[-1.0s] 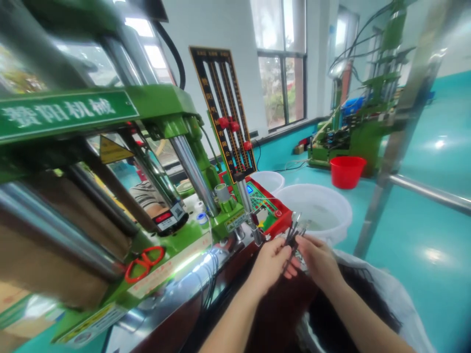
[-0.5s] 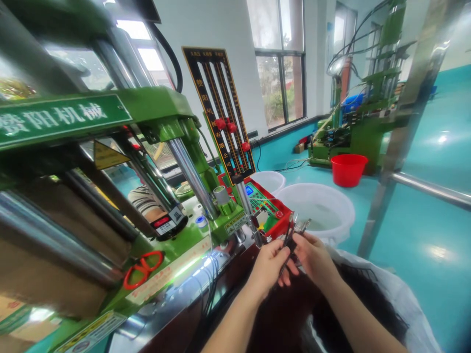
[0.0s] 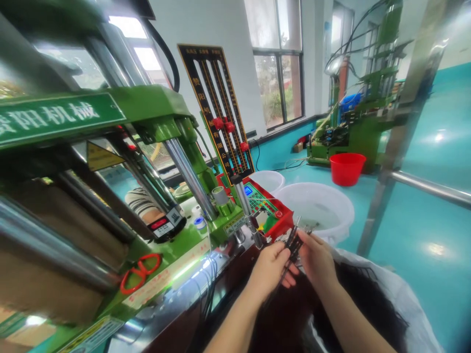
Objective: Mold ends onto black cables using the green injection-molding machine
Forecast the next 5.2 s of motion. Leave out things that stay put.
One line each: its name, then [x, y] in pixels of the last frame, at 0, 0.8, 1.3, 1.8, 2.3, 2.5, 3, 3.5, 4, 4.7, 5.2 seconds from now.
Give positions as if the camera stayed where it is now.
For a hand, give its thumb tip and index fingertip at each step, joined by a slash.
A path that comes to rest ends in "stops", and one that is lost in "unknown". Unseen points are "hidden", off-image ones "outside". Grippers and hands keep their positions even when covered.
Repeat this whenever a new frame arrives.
bunch of black cables with metal plugs: [293, 241] [270, 318] [272, 325] [229, 302] [235, 304] [250, 302] [255, 301] [255, 304] [257, 303] [249, 301] [239, 303]
long metal plug-holder bar: hidden hidden hidden hidden [243, 278] [249, 277] [253, 273] [251, 276] [250, 274] [253, 278] [253, 281]
left hand: [292, 248]/[292, 257] [277, 317]/[290, 325] [268, 301]/[285, 315] [231, 294]/[243, 304] [242, 296]/[248, 305] [261, 298]/[260, 307] [266, 299]/[265, 307] [265, 302]/[267, 306] [264, 299]/[267, 308] [258, 296]/[260, 310] [243, 294]/[249, 308]
right hand: [299, 230]/[296, 231] [262, 298]/[251, 295] [250, 330]/[228, 319] [240, 254]/[232, 256] [261, 287]/[262, 290] [262, 283]/[265, 296] [265, 284]/[261, 281] [262, 292]/[258, 284] [261, 290]/[261, 282] stops

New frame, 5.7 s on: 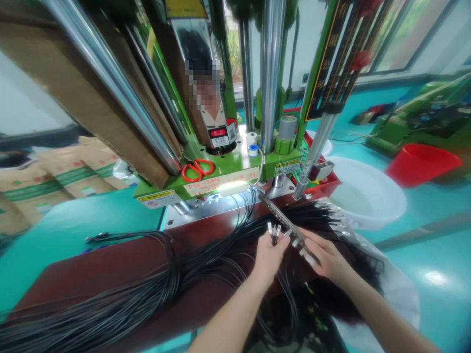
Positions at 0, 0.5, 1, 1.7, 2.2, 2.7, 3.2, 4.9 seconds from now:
bunch of black cables with metal plugs: [276, 235] [273, 236] [275, 238] [265, 251] [272, 243] [271, 248] [267, 246] [256, 223]
long metal plug-holder bar: [288, 226] [288, 230] [286, 232] [289, 230] [286, 233] [284, 235] [287, 235] [252, 212]
left hand: [291, 235]/[282, 241] [279, 230]/[280, 240] [283, 230]/[276, 249] [252, 220]/[261, 230] [270, 224]/[272, 239] [271, 226]/[268, 246] [261, 224]/[263, 245] [232, 218]/[230, 226]
right hand: [304, 237]/[294, 229] [302, 240]/[291, 230] [303, 242]/[292, 233] [305, 240]/[294, 230] [303, 244]/[292, 233] [301, 246]/[289, 235] [304, 242]/[291, 233] [271, 207]/[269, 211]

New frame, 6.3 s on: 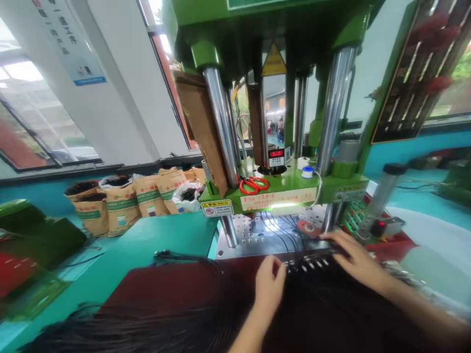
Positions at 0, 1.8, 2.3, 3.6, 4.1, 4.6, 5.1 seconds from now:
long metal plug-holder bar: [309, 257] hidden [299, 262] [299, 262] [299, 262] [299, 262] [303, 263]
bunch of black cables with molded ends: [287, 236] [295, 242] [289, 268] [200, 249] [208, 248] stops
long metal plug-holder bar: [278, 218] [277, 222] [273, 231] [288, 250] stops
left hand: [282, 266]/[282, 269] [298, 229]/[308, 230] [307, 280]/[312, 297] [235, 253]/[232, 264] [296, 311]/[296, 311] [299, 305]/[299, 315] [333, 318]/[323, 327]
right hand: [338, 248]/[327, 237] [299, 205]/[299, 211] [299, 215]/[300, 217] [324, 240]/[320, 243] unknown

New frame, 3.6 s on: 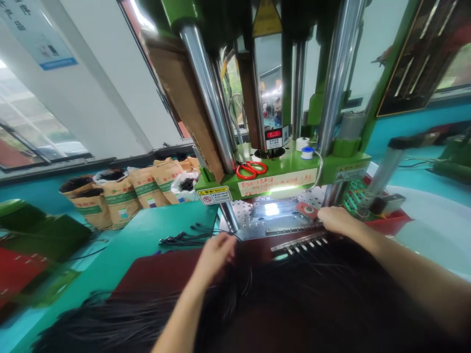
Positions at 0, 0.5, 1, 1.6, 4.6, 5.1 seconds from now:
bunch of black cables with metal plugs: [305, 254] [305, 254] [305, 254] [305, 254] [291, 224] [291, 223]
left hand: [236, 237]/[233, 247] [297, 284]/[297, 284] [300, 280]/[299, 287] [332, 289]/[322, 296] [272, 206]/[269, 205] [272, 201]/[272, 201]

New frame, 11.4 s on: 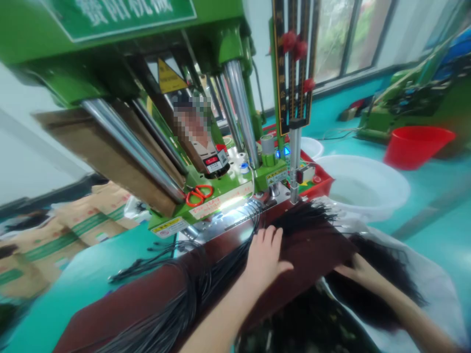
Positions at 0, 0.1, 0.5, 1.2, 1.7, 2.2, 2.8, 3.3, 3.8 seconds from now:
bunch of black cables with metal plugs: hidden hidden hidden [308, 197] [358, 232] [351, 238] [354, 246] [333, 253] [311, 256]
left hand: [290, 266]/[280, 232] [288, 241]/[282, 222] [281, 229]/[283, 226] [283, 225]/[284, 229] [292, 253]/[296, 248] [285, 235]/[289, 231] [284, 233]/[287, 236] [299, 325]/[298, 324] [318, 262]/[325, 278]
right hand: [334, 263]/[331, 246] [341, 267]/[338, 242] [353, 273]/[347, 245] [327, 249]/[309, 222] [341, 223]/[324, 221] [342, 225]/[330, 226] [346, 235]/[331, 233] [324, 262]/[304, 267] [296, 219]/[282, 214]

